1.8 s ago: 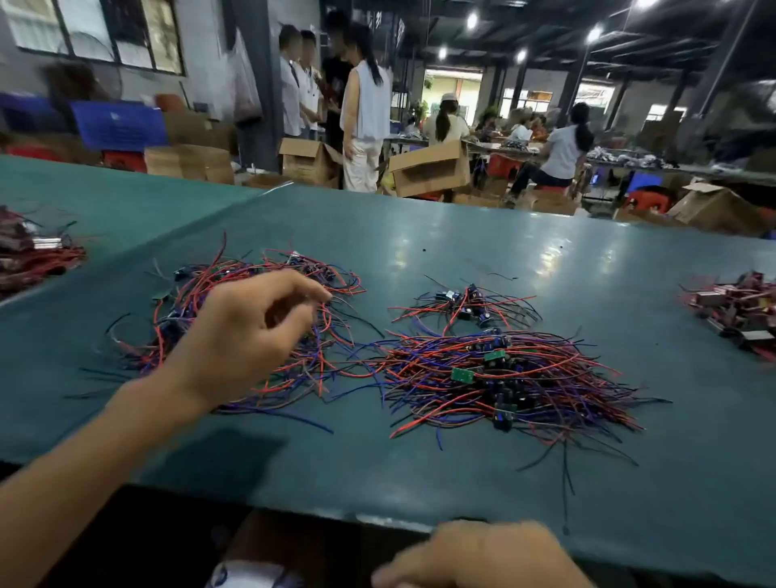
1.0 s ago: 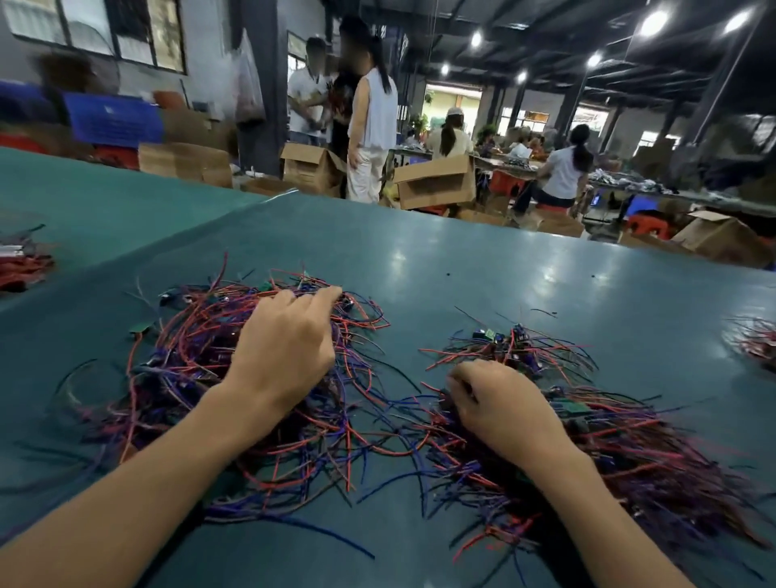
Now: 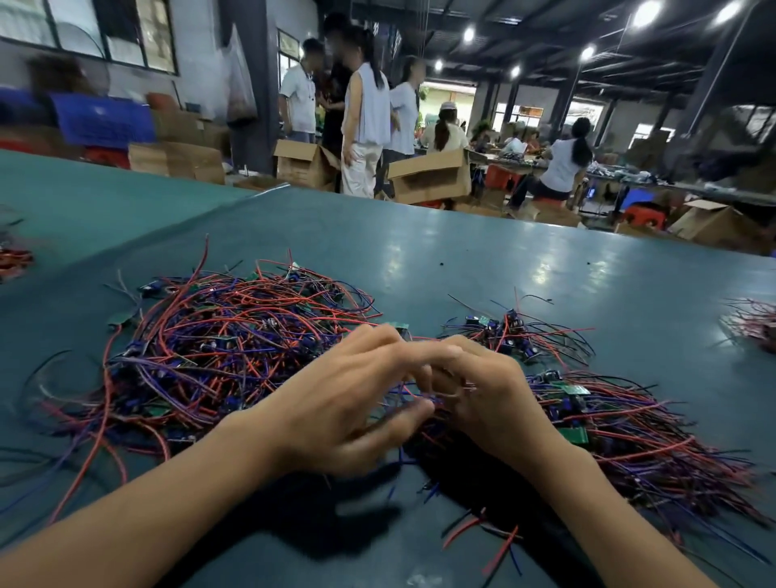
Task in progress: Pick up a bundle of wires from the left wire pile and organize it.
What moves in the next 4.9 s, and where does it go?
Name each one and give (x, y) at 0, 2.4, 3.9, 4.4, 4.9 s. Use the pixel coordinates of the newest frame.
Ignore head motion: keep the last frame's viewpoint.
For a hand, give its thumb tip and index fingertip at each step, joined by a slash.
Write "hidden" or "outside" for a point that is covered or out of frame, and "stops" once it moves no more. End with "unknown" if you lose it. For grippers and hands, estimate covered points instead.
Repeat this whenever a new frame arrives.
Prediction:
small circuit board with wires: (398, 331) (433, 378) (401, 342) (401, 337) (374, 333)
left hand: (422, 393)/(452, 340) (427, 357)/(422, 426) (404, 322)/(434, 345) (397, 321)/(427, 347) (374, 307)/(396, 334)
right hand: (426, 366)/(419, 366) (442, 356)/(428, 354) (485, 304)/(461, 316) (391, 358)/(374, 383) (373, 404)/(364, 435)

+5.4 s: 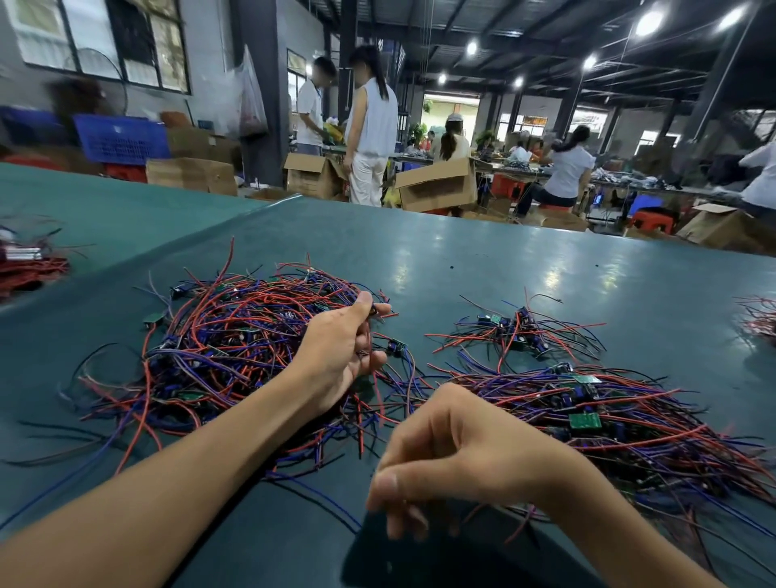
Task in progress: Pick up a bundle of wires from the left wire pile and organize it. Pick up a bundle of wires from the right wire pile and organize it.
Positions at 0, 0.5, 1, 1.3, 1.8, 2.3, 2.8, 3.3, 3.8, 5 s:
small circuit board with wires: (367, 315) (416, 329) (449, 320) (479, 303) (571, 289) (617, 384) hidden hidden hidden hidden
small circuit board with wires: hidden hidden hidden hidden (399, 350) (399, 350) (399, 350) (399, 350) (405, 337) (454, 353)
left hand: (367, 290)/(394, 307) (415, 305)/(428, 351) (423, 329)/(447, 353) (400, 312)/(407, 317) (358, 285)/(401, 318) (358, 285)/(397, 319) (387, 306)/(404, 313) (389, 287)/(405, 270) (397, 339)/(404, 331) (453, 348)/(461, 354)
right hand: (377, 474)/(382, 501) (442, 320)/(425, 343) (447, 333)/(444, 318) (479, 311)/(477, 310) (581, 281)/(574, 291) (630, 388)/(631, 393) (696, 354)/(696, 368) (416, 366)/(423, 361) (454, 343)/(449, 326) (446, 321)/(445, 338)

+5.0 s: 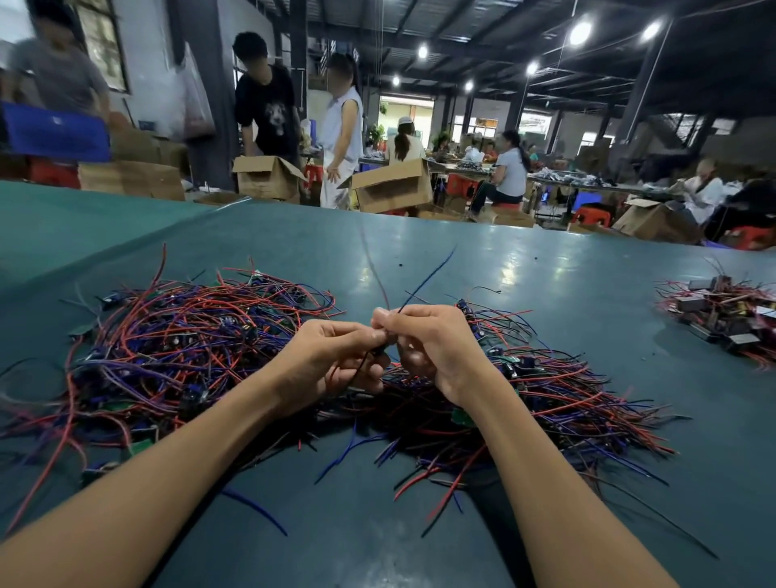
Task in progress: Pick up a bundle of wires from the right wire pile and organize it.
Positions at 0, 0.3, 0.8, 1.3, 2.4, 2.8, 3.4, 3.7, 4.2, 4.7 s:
small circuit board with wires: (380, 343) (378, 338) (374, 345) (388, 370) (340, 315) (328, 309) (341, 298) (352, 298) (357, 275) (360, 284)
left hand: (383, 340)/(392, 345) (375, 328)/(391, 339) (383, 334)/(389, 347) (397, 364)/(388, 374) (348, 295)/(333, 327) (336, 291)/(330, 314) (345, 291)/(352, 301) (354, 295)/(373, 297) (348, 294)/(367, 296) (348, 293)/(364, 298)
right hand: (376, 314)/(377, 331) (385, 318)/(379, 316) (378, 316)/(382, 336) (425, 287)/(429, 305) (335, 331)/(326, 350) (329, 369)/(330, 391) (387, 284)/(394, 333) (369, 295)/(358, 310) (363, 290)/(367, 279) (376, 283)/(355, 310)

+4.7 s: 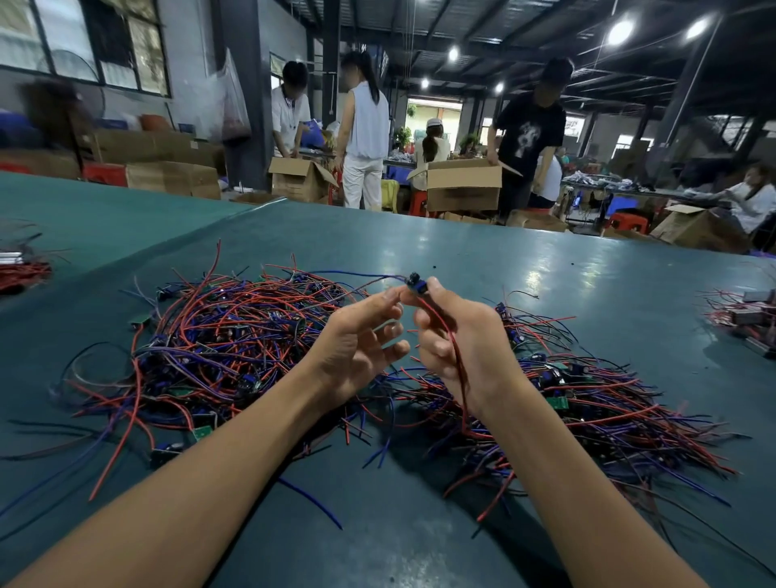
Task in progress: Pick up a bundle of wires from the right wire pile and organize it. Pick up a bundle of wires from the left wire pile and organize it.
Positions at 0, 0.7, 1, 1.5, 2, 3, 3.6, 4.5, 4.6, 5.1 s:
small circuit board with wires: (417, 285) (505, 343) (563, 369) hidden hidden hidden hidden hidden hidden hidden
small circuit board with wires: hidden hidden hidden hidden (296, 327) (345, 218) (391, 285) (426, 304) (423, 310) (414, 336)
left hand: (400, 293)/(413, 298) (446, 353)/(450, 347) (471, 376)/(472, 370) (402, 349)/(404, 356) (282, 323)/(312, 325) (335, 226)/(355, 233) (390, 296)/(417, 299) (412, 315)/(451, 337) (412, 300)/(453, 342) (406, 343)/(424, 336)
right hand: (428, 284)/(405, 310) (528, 335)/(561, 361) (602, 372)/(632, 396) (407, 297)/(407, 319) (399, 342)/(398, 350) (404, 329)/(396, 319) (441, 295)/(416, 294) (438, 287)/(418, 287) (431, 290)/(412, 300) (410, 301)/(400, 323)

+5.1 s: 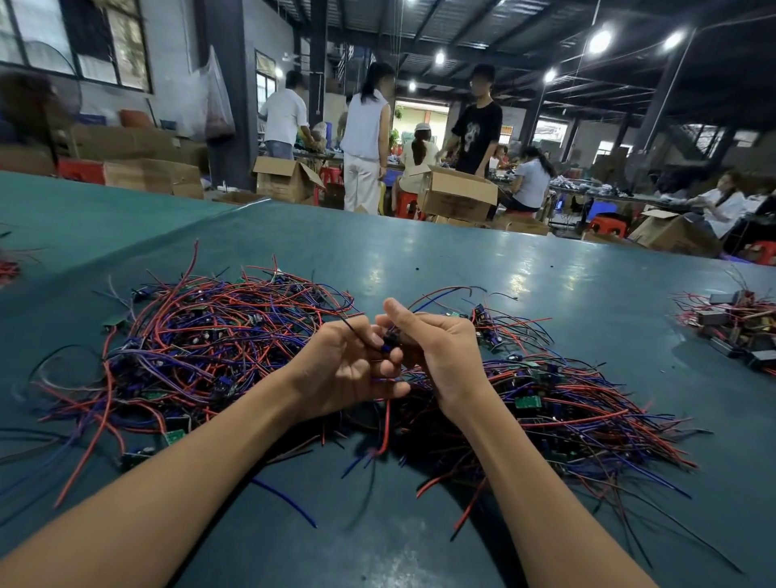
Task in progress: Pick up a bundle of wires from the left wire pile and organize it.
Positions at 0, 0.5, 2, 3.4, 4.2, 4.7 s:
small circuit board with wires: (390, 338) (404, 347) (408, 346) (339, 322) (382, 302) (374, 316)
left hand: (382, 346)/(399, 339) (411, 367)/(436, 346) (416, 327)/(440, 352) (344, 291)/(365, 306) (372, 293)/(404, 297) (371, 304)/(371, 312)
right hand: (386, 304)/(377, 326) (408, 295)/(395, 322) (462, 283)/(450, 303) (339, 391)/(337, 413) (390, 304)/(366, 322) (386, 328)/(345, 340)

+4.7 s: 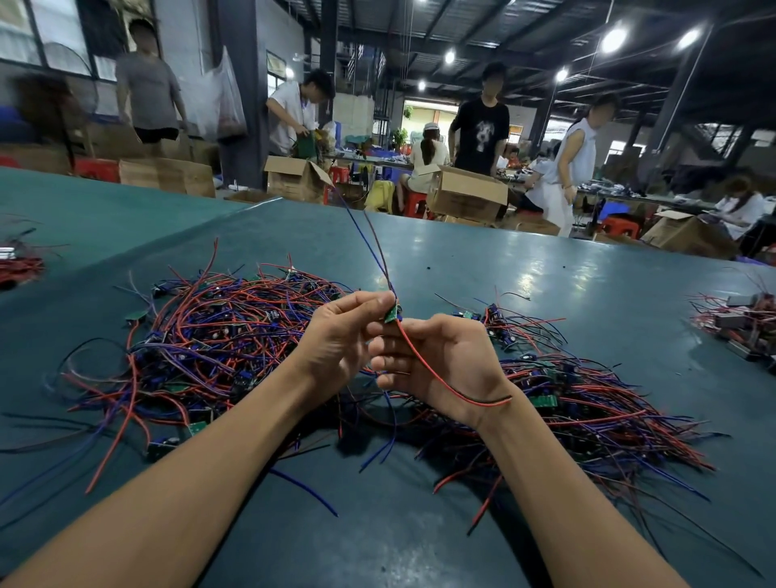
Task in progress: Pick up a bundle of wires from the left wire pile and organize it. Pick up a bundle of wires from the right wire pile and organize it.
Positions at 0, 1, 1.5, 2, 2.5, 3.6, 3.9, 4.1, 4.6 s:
small circuit board with wires: (392, 313) (382, 306) (489, 350) (543, 370) hidden hidden hidden hidden hidden
small circuit board with wires: hidden hidden hidden hidden hidden (294, 249) (364, 187) (387, 256) (425, 301)
left hand: (389, 301)/(389, 309) (370, 310)/(399, 295) (411, 329)/(421, 329) (427, 366)/(428, 366) (365, 278)/(368, 276) (285, 254)/(291, 251) (369, 196)/(367, 178) (393, 260)/(397, 250) (410, 297)/(413, 295)
right hand: (404, 325)/(363, 336) (389, 317)/(387, 324) (547, 368)/(543, 369) (632, 388)/(634, 388) (462, 284)/(455, 286) (387, 352)/(386, 362) (406, 330)/(400, 324) (416, 321)/(413, 304) (440, 297)/(432, 298)

